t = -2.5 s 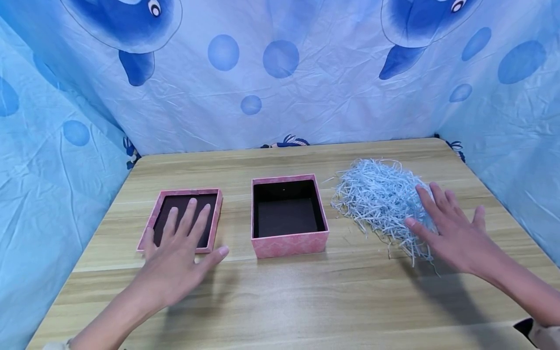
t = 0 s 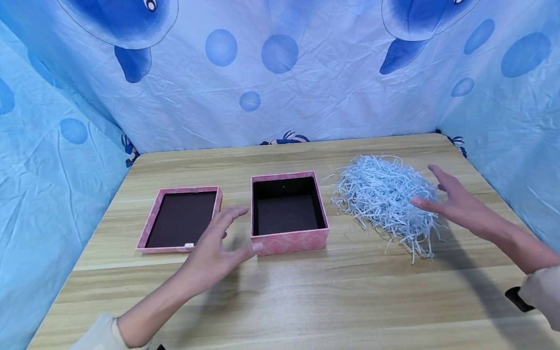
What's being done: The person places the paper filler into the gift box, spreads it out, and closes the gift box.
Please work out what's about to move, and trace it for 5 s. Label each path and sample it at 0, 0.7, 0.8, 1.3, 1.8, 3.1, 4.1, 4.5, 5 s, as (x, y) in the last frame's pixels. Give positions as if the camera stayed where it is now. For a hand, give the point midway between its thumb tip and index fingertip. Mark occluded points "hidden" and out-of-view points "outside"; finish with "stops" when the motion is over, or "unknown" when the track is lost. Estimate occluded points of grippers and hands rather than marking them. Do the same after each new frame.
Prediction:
light blue shredded paper filler: (384, 197) (384, 197) (384, 197) (384, 197) (384, 197) (384, 197) (374, 198) (371, 199) (370, 199)
right hand: (422, 180) (421, 179) (420, 178) (421, 175) (423, 174) (398, 178) (378, 191) (373, 193) (379, 194)

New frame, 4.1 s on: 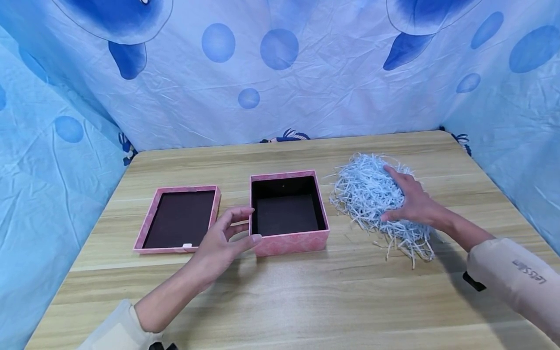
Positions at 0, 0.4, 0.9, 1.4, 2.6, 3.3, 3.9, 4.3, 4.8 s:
light blue shredded paper filler: (376, 198) (373, 199) (372, 199) (372, 200) (383, 185) (385, 178) (383, 167) (379, 161) (370, 157)
right hand: (380, 191) (375, 193) (381, 194) (386, 192) (407, 175) (408, 165) (406, 153) (402, 149) (390, 143)

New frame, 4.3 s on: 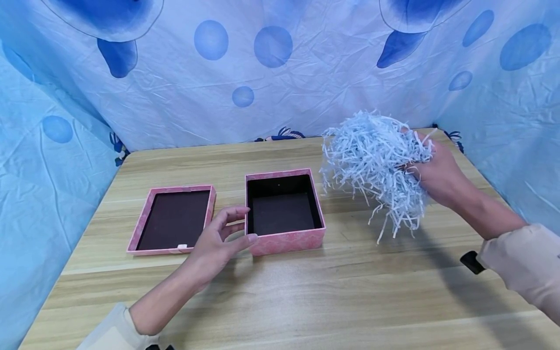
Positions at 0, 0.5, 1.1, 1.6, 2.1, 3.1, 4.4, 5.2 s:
light blue shredded paper filler: (374, 159) (365, 156) (338, 157) (316, 169) (300, 179) (283, 192) (279, 193) (281, 200)
right hand: (397, 147) (385, 141) (357, 143) (338, 153) (321, 163) (287, 177) (263, 190) (254, 211)

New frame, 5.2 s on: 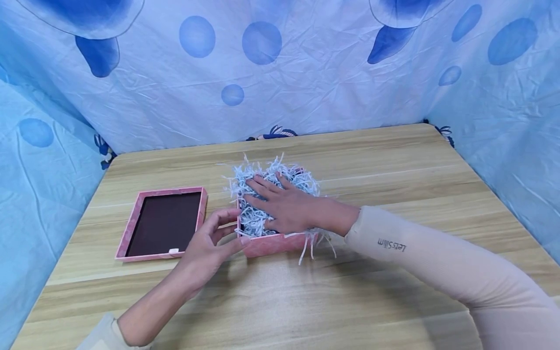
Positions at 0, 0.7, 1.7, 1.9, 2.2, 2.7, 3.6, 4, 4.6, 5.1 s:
right hand: (245, 212) (248, 216) (248, 214) (251, 211) (253, 200) (256, 190) (286, 173) (307, 166) (322, 178) (320, 203)

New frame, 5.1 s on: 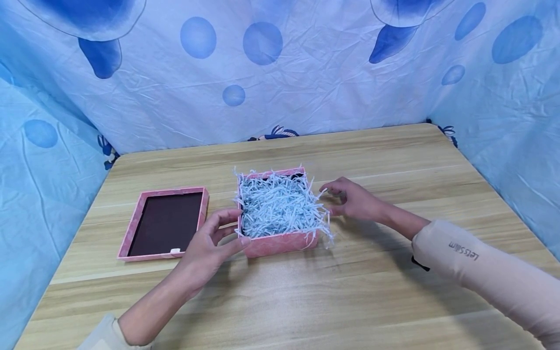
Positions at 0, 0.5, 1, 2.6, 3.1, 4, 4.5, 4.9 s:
single light blue paper strand: hidden hidden (329, 210) (334, 186) (337, 172) hidden hidden hidden
right hand: (321, 203) (323, 214) (327, 207) (336, 177) (339, 158) (316, 115) (315, 141) (321, 164)

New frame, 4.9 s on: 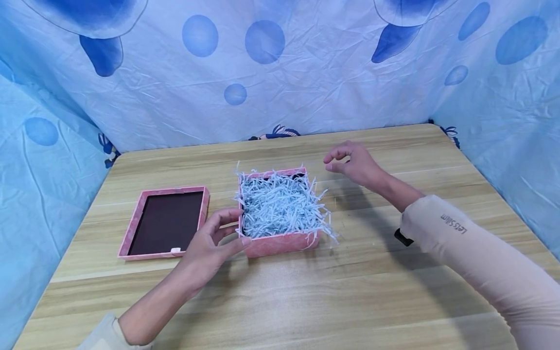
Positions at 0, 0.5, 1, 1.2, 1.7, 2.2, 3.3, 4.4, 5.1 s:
single light blue paper strand: hidden hidden (333, 191) (335, 196) (337, 165) (314, 151) hidden hidden hidden
right hand: (322, 164) (323, 181) (324, 191) (326, 191) (331, 161) (312, 152) (264, 197) (251, 222) (249, 210)

